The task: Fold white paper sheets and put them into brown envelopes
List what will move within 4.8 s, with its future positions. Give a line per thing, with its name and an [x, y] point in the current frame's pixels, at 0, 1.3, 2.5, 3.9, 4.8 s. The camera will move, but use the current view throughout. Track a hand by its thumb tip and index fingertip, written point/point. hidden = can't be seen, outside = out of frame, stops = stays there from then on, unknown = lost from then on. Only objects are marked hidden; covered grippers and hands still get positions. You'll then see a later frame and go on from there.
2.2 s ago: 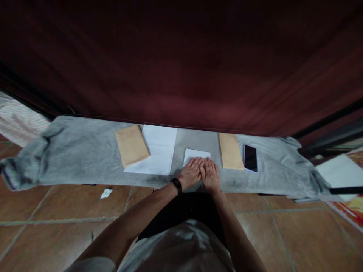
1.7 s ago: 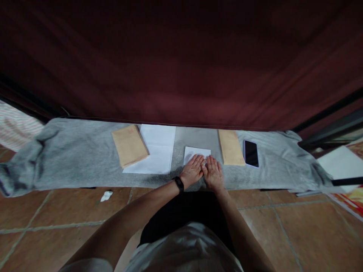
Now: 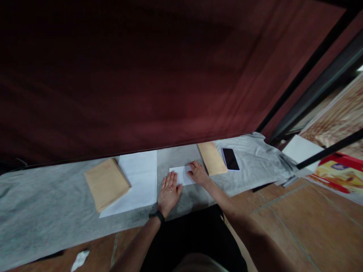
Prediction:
left hand: [180, 186]/[177, 174] [180, 183]/[175, 173] [174, 190]/[179, 179] [183, 186]/[184, 176] [181, 179]/[179, 169]
right hand: [189, 172]/[187, 165] [190, 177]/[191, 177] [195, 173]/[195, 169] [187, 185]/[183, 175] [185, 178]/[184, 171]

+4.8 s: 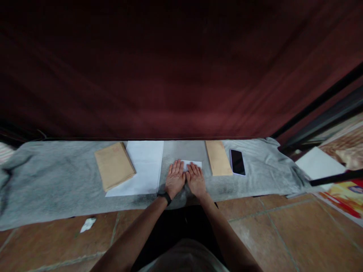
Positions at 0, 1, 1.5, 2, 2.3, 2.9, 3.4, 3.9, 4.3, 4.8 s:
right hand: [188, 174]/[188, 166] [191, 175]/[193, 165] [193, 177]/[196, 167] [191, 190]/[191, 178] [191, 189]/[192, 178] [192, 188]/[193, 177] [196, 189]/[199, 177] [196, 189]/[199, 177] [196, 189]/[199, 177] [202, 184]/[198, 177]

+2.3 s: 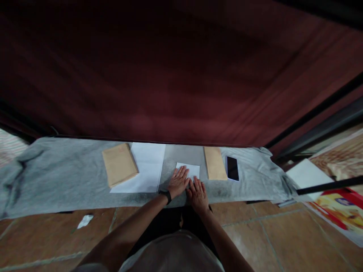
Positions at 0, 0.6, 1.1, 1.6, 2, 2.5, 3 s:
folded white paper sheet: [187, 172] [188, 172] [187, 173] [187, 172] [188, 173] [188, 175] [187, 180]
left hand: [188, 180]/[189, 171] [182, 176]/[179, 166] [180, 175]/[179, 165] [177, 174]/[179, 164] [177, 178]/[181, 173] [175, 182]/[180, 180] [172, 187]/[183, 183]
right hand: [188, 190]/[189, 180] [189, 190]/[191, 179] [193, 190]/[196, 180] [193, 191]/[197, 179] [193, 191]/[196, 180] [198, 186]/[195, 180] [199, 192]/[195, 183]

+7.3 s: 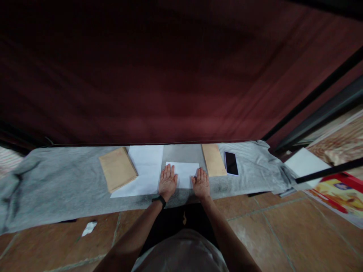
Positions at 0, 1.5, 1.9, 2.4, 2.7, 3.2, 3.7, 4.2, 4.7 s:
folded white paper sheet: [183, 175] [179, 177] [177, 179] [185, 177] stops
left hand: [176, 176]/[173, 167] [174, 186]/[175, 181] [173, 184]/[164, 174] [176, 179]/[178, 177] [176, 175]/[176, 178] [175, 175]/[173, 168] [187, 179]/[184, 170] [177, 178]/[175, 169] [177, 175]/[177, 174]
right hand: [194, 178]/[198, 170] [197, 182]/[198, 176] [192, 186]/[186, 177] [194, 176]/[190, 175] [196, 170]/[195, 166] [186, 180]/[185, 171] [187, 180]/[186, 171] [191, 180]/[195, 170] [191, 180]/[195, 170]

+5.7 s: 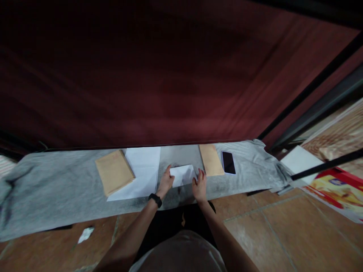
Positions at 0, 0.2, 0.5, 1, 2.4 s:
right hand: [194, 177]/[197, 169] [187, 179]/[186, 170] [185, 178]/[185, 170] [188, 174]/[190, 166] [188, 176]/[190, 167]

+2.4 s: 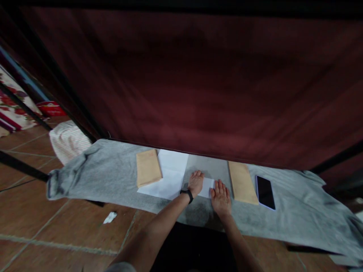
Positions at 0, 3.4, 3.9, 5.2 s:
folded white paper sheet: [206, 188] [213, 188] [213, 193] [212, 194]
left hand: [200, 179]/[204, 179] [202, 183]/[201, 179] [206, 192]/[207, 180] [208, 196]/[208, 185]
right hand: [213, 191]/[217, 182] [223, 195]/[219, 192] [221, 199]/[225, 192] [221, 199]/[221, 192]

